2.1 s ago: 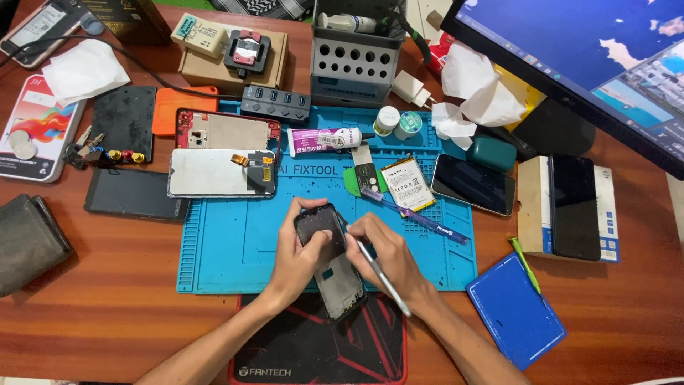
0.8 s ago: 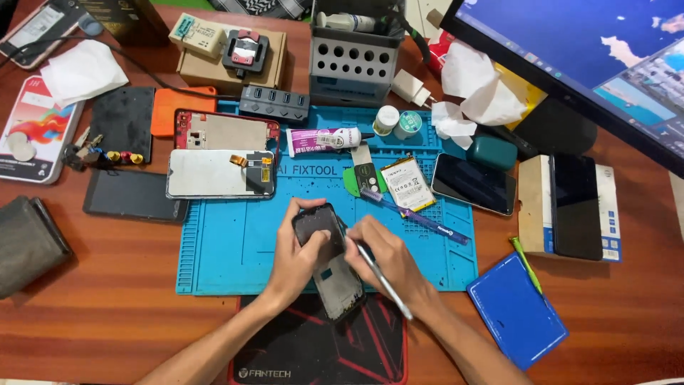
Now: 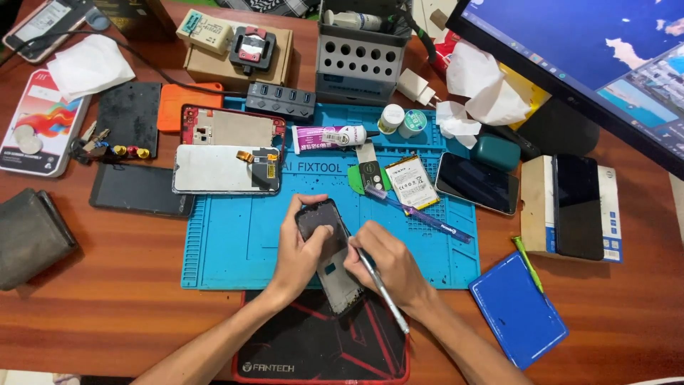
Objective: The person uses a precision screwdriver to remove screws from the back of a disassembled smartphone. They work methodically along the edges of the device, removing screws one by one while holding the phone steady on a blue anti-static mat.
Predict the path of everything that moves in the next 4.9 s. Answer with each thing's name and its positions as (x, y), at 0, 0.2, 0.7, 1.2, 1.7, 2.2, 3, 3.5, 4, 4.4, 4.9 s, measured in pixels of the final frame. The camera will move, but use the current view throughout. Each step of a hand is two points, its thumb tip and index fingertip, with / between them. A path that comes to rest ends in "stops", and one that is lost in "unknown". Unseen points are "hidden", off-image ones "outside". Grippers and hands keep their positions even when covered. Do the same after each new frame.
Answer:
gray and black phone frame: (330, 258) (332, 259) (333, 258) (334, 259) (333, 259) (334, 260) (334, 260) (335, 259) (335, 261) (322, 248) (319, 245)
slim silver precision tool: (379, 286) (373, 271) (389, 276) (386, 262) (388, 278) (382, 263) (388, 269) (392, 290) (387, 269) (374, 286) (377, 292)
left hand: (327, 227)/(330, 202) (327, 228)/(332, 202) (328, 227)/(333, 201) (330, 227)/(333, 200) (330, 227)/(334, 202) (330, 229)/(333, 202) (331, 228)/(337, 201) (330, 227)/(335, 201) (332, 228)/(336, 202) (317, 217)/(316, 190) (316, 215)/(311, 189)
right hand: (345, 247)/(354, 253) (339, 234)/(347, 243) (351, 239)/(359, 243) (348, 227)/(356, 230) (354, 242)/(361, 245) (348, 229)/(355, 232) (352, 232)/(358, 238) (355, 248)/(364, 253) (350, 234)/(358, 236) (343, 258)/(344, 250) (349, 257)/(352, 263)

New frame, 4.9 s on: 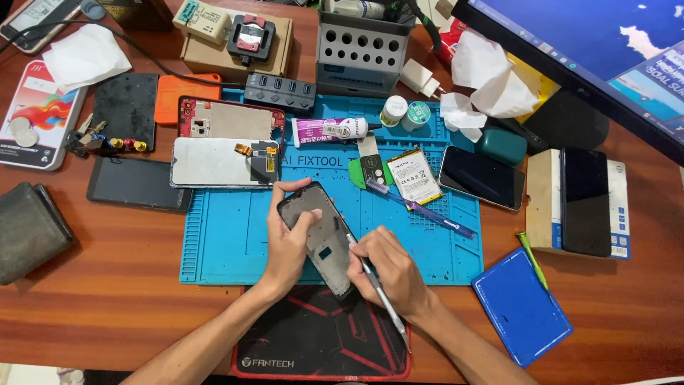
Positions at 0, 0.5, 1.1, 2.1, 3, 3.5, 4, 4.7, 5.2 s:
gray and black phone frame: (318, 241) (319, 242) (324, 247) (331, 251) (331, 252) (330, 251) (334, 254) stops
slim silver precision tool: (378, 289) (378, 288) (374, 280) (375, 279) (376, 276) (380, 272) (376, 260) (385, 264) (379, 267)
left hand: (316, 210)/(311, 183) (316, 211)/(311, 183) (319, 216)/(318, 189) (325, 224)/(328, 198) (325, 223)/(328, 196) (325, 220)/(327, 192) (329, 224)/(332, 197) stops
right hand: (350, 252)/(353, 258) (351, 251)/(354, 257) (348, 244)/(351, 253) (350, 242)/(352, 248) (349, 241)/(355, 247) (353, 243)/(350, 239) (350, 231)/(353, 232) stops

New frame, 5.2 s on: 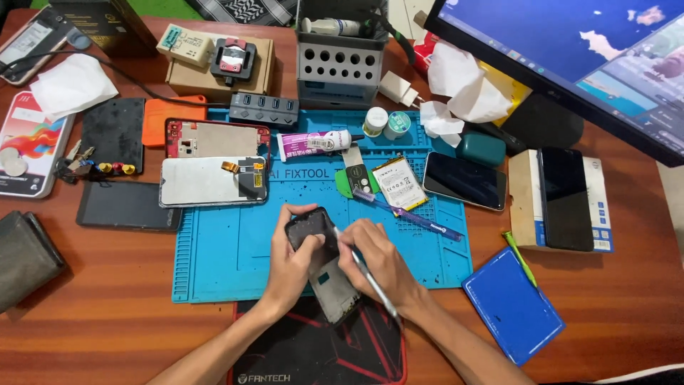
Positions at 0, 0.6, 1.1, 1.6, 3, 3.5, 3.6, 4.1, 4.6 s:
gray and black phone frame: (323, 266) (321, 265) (321, 266) (322, 265) (288, 270) (307, 268) (310, 268) (319, 268) (321, 267)
slim silver precision tool: (368, 275) (375, 273) (376, 275) (370, 271) (392, 255) (370, 284) stops
left hand: (317, 234)/(317, 213) (316, 233)/(320, 208) (318, 233)/(322, 210) (319, 234)/(322, 211) (308, 243)/(321, 216) (312, 240)/(313, 229) (312, 238)/(313, 230) (322, 236)/(323, 230) (320, 235)/(323, 227)
right hand: (341, 245)/(343, 246) (347, 243)/(347, 239) (344, 241)/(347, 240) (342, 243)/(346, 243) (354, 236)/(351, 235) (337, 257)/(341, 252) (341, 252)/(344, 250) (344, 243)/(346, 243) (342, 241)/(345, 243)

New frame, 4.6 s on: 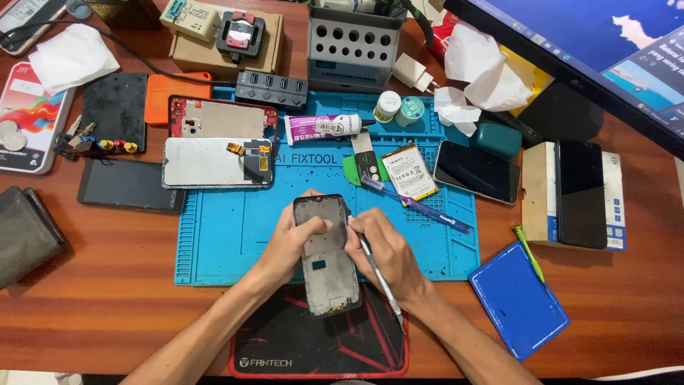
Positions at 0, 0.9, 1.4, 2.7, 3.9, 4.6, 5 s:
gray and black phone frame: (327, 256) (331, 255) (330, 256) (323, 257) (323, 256) (319, 259) (305, 261)
slim silver precision tool: (376, 272) (384, 268) (383, 267) (388, 266) (386, 261) (388, 262) (401, 244)
left hand: (326, 223)/(329, 214) (329, 221)/(335, 214) (328, 223)/(334, 216) (327, 225)/(329, 218) (335, 222)/(339, 216) (331, 229)/(336, 217) (322, 238)/(336, 220)

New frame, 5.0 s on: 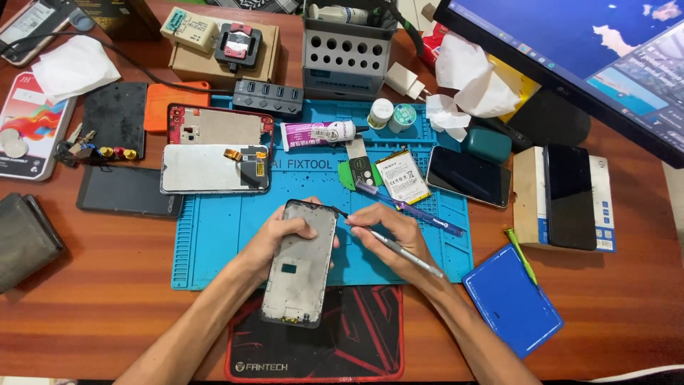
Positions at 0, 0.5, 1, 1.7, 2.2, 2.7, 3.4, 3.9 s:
gray and black phone frame: (300, 263) (310, 273) (320, 272) (315, 253) (314, 251) (311, 259) (314, 264) (341, 236)
slim silver precision tool: (394, 246) (380, 254) (367, 254) (399, 256) (385, 260) (376, 266) (397, 257) (407, 241)
left hand: (317, 241)/(330, 223) (325, 243)/(332, 234) (334, 242)/(337, 236) (332, 216)/(329, 199) (325, 208)/(313, 201) (326, 218)/(313, 210) (333, 241)/(331, 213) (290, 262)/(339, 246)
right hand: (354, 227)/(351, 224) (341, 232)/(342, 214) (346, 216)/(349, 218) (367, 242)/(361, 232) (358, 234)/(355, 220) (345, 237)/(345, 236) (366, 223)/(358, 220) (377, 210)/(373, 225)

